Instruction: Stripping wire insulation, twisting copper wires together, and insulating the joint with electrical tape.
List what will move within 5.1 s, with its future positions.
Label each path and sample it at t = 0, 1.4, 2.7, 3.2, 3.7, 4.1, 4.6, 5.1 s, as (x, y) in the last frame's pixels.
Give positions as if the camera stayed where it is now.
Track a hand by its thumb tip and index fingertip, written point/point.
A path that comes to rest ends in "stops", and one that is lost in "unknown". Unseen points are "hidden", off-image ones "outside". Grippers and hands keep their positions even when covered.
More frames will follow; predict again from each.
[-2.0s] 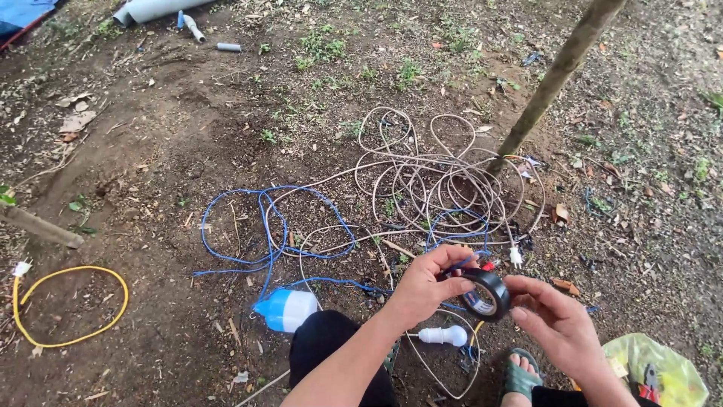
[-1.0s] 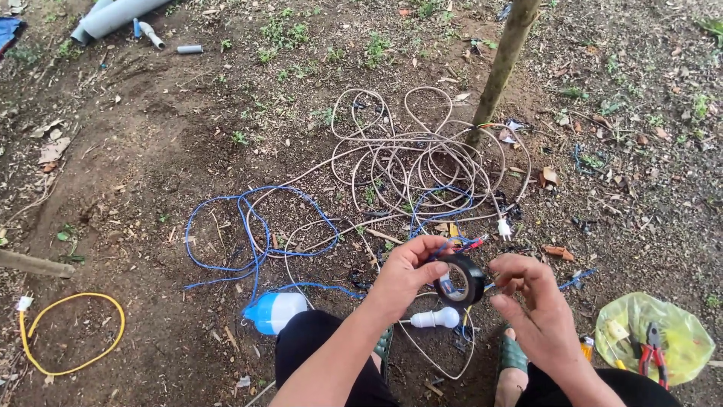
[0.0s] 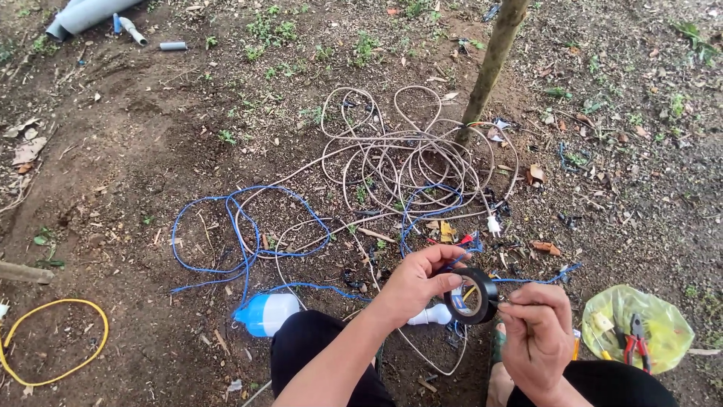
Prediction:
black electrical tape roll: (470, 296) (461, 322) (456, 295) (455, 292) (453, 282) (458, 286) (457, 271) (438, 294)
spliced blue wire: (498, 301) (463, 287) (468, 292) (466, 304) (464, 303) (461, 305) (450, 297) (452, 294)
left hand: (463, 281)/(468, 257) (463, 304)/(467, 296) (459, 297)/(447, 307) (448, 295)/(455, 296) (447, 291)/(448, 297) (445, 298)/(449, 299) (439, 299)/(442, 297) (448, 291)/(452, 294)
right hand: (507, 311)/(505, 310) (474, 298)/(468, 296) (466, 295)/(479, 254) (469, 287)/(466, 258) (485, 274)/(465, 257) (461, 283)/(468, 255) (464, 281)/(480, 243) (449, 325)/(450, 295)

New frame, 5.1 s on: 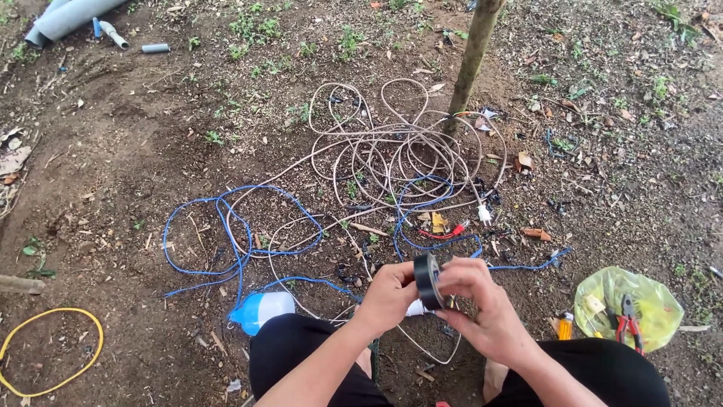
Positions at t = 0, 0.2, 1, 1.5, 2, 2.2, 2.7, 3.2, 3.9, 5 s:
black electrical tape roll: (428, 283) (434, 302) (450, 319) (447, 321) (442, 322) (437, 325) (438, 292) (440, 272) (446, 273) (446, 309)
spliced blue wire: (443, 283) (446, 276) (451, 293) (448, 294) (443, 299) (440, 307) (441, 303) (450, 300) (453, 301) (452, 286)
left hand: (438, 279)/(443, 282) (427, 276)/(431, 276) (437, 294)/(444, 294) (436, 306)/(437, 299) (437, 310)/(432, 300) (433, 314)/(425, 311) (442, 301)/(428, 302) (435, 292)/(431, 297) (428, 298)/(430, 304) (430, 291)/(437, 292)
right hand: (440, 313)/(440, 283) (473, 317)/(451, 321) (456, 308)/(444, 275) (452, 299)/(446, 282) (441, 301)/(439, 287) (444, 311)/(437, 290) (442, 290)/(434, 272) (443, 284)/(446, 261) (452, 275)/(459, 261) (472, 300)/(468, 299)

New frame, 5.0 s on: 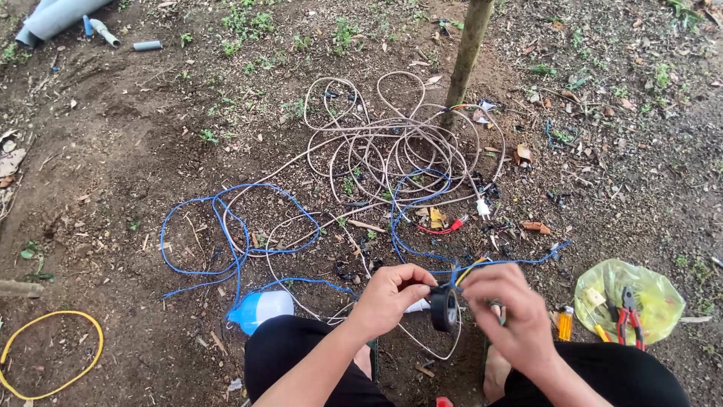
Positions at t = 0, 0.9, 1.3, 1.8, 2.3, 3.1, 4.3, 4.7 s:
black electrical tape roll: (444, 308) (440, 323) (447, 289) (445, 274) (435, 268) (452, 314) (482, 333) (475, 339)
spliced blue wire: (450, 284) (449, 303) (451, 307) (454, 303) (422, 282) (461, 284) (454, 312) (464, 307)
left hand: (427, 289)/(435, 290) (432, 299)/(440, 302) (444, 315)/(446, 303) (427, 301)/(432, 304) (427, 298)/(419, 276) (439, 293)/(453, 288) (440, 328)/(455, 312) (451, 313)/(454, 314)
right hand: (469, 299)/(465, 297) (454, 303)/(431, 286) (448, 286)/(442, 264) (447, 273)/(453, 253) (437, 294)/(448, 258) (483, 299)/(485, 279) (489, 322)/(472, 303) (475, 331)/(474, 294)

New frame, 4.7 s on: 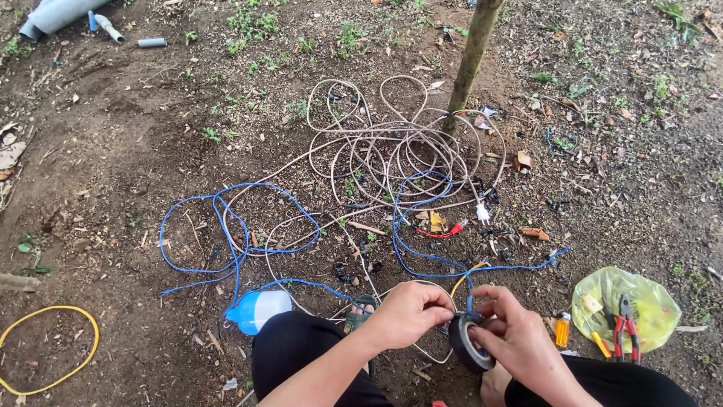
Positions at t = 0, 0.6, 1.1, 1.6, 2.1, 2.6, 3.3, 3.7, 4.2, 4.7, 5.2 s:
black electrical tape roll: (472, 343) (464, 329) (447, 320) (449, 281) (449, 270) (449, 262) (434, 249) (439, 251) (441, 246) (435, 245) (440, 241)
spliced blue wire: (462, 311) (467, 316) (459, 310) (464, 300) (446, 295) (434, 283) (445, 279) (452, 277) (457, 272) (451, 276) (453, 277)
left hand: (450, 316)/(452, 318) (452, 321)/(464, 320) (445, 313)/(451, 313) (452, 308)/(452, 312) (446, 302)/(436, 290) (440, 279)/(438, 271) (439, 269)/(441, 267) (445, 276)/(451, 268) (453, 269)/(450, 263) (443, 248)/(440, 255) (446, 258)/(443, 261)
right hand: (473, 335)/(472, 298) (470, 311)/(460, 287) (464, 310)/(455, 300) (470, 315)/(449, 301) (451, 271)/(458, 279) (450, 267)/(451, 265) (442, 288)/(447, 275) (442, 281)/(437, 289) (445, 277)/(478, 300) (442, 281)/(434, 290) (442, 276)/(434, 285)

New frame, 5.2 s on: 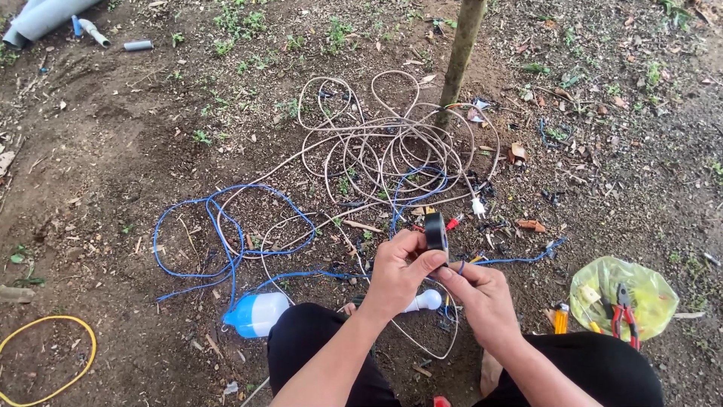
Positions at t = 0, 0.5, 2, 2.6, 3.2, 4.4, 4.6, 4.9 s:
black electrical tape roll: (436, 236) (411, 225) (471, 330) (448, 322) (437, 304) (447, 292) (447, 289) (446, 282)
spliced blue wire: (451, 272) (441, 265) (464, 288) (450, 298) (445, 289) (459, 290) (461, 289) (464, 298)
left hand: (443, 254)/(440, 256) (405, 227)/(415, 228) (451, 350)/(468, 340) (437, 300)/(444, 283) (414, 288)/(423, 289) (449, 287)/(447, 292) (451, 288)/(449, 289) (457, 304)/(458, 290)
right hand: (439, 272)/(432, 281) (433, 268)/(429, 281) (460, 289)/(454, 294) (462, 301)/(454, 295) (454, 302)/(453, 291) (465, 303)/(464, 298) (477, 283)/(464, 295) (451, 286)/(463, 303)

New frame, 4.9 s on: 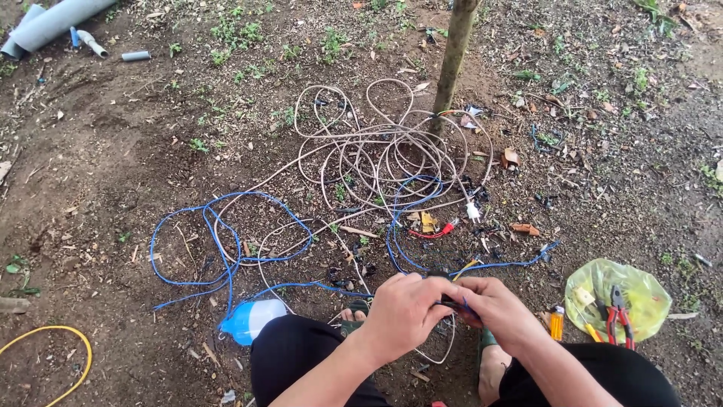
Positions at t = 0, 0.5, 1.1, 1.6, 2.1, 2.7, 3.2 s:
black electrical tape roll: (441, 287) (426, 266) (419, 256) (420, 255) (420, 251) (448, 316) (435, 331)
spliced blue wire: (459, 303) (441, 289) (440, 279) (437, 278) (437, 278) (449, 276) (446, 294)
left hand: (452, 309)/(453, 295) (435, 291)/(439, 280) (430, 280)/(434, 266) (424, 274)/(431, 272) (425, 270)/(432, 259) (427, 321)/(448, 315) (418, 303)/(414, 309)
right hand: (447, 291)/(459, 307) (450, 279)/(438, 269) (439, 287)/(434, 286) (431, 288)/(440, 308) (428, 284)/(443, 304) (445, 289)/(447, 302) (445, 303)/(444, 301)

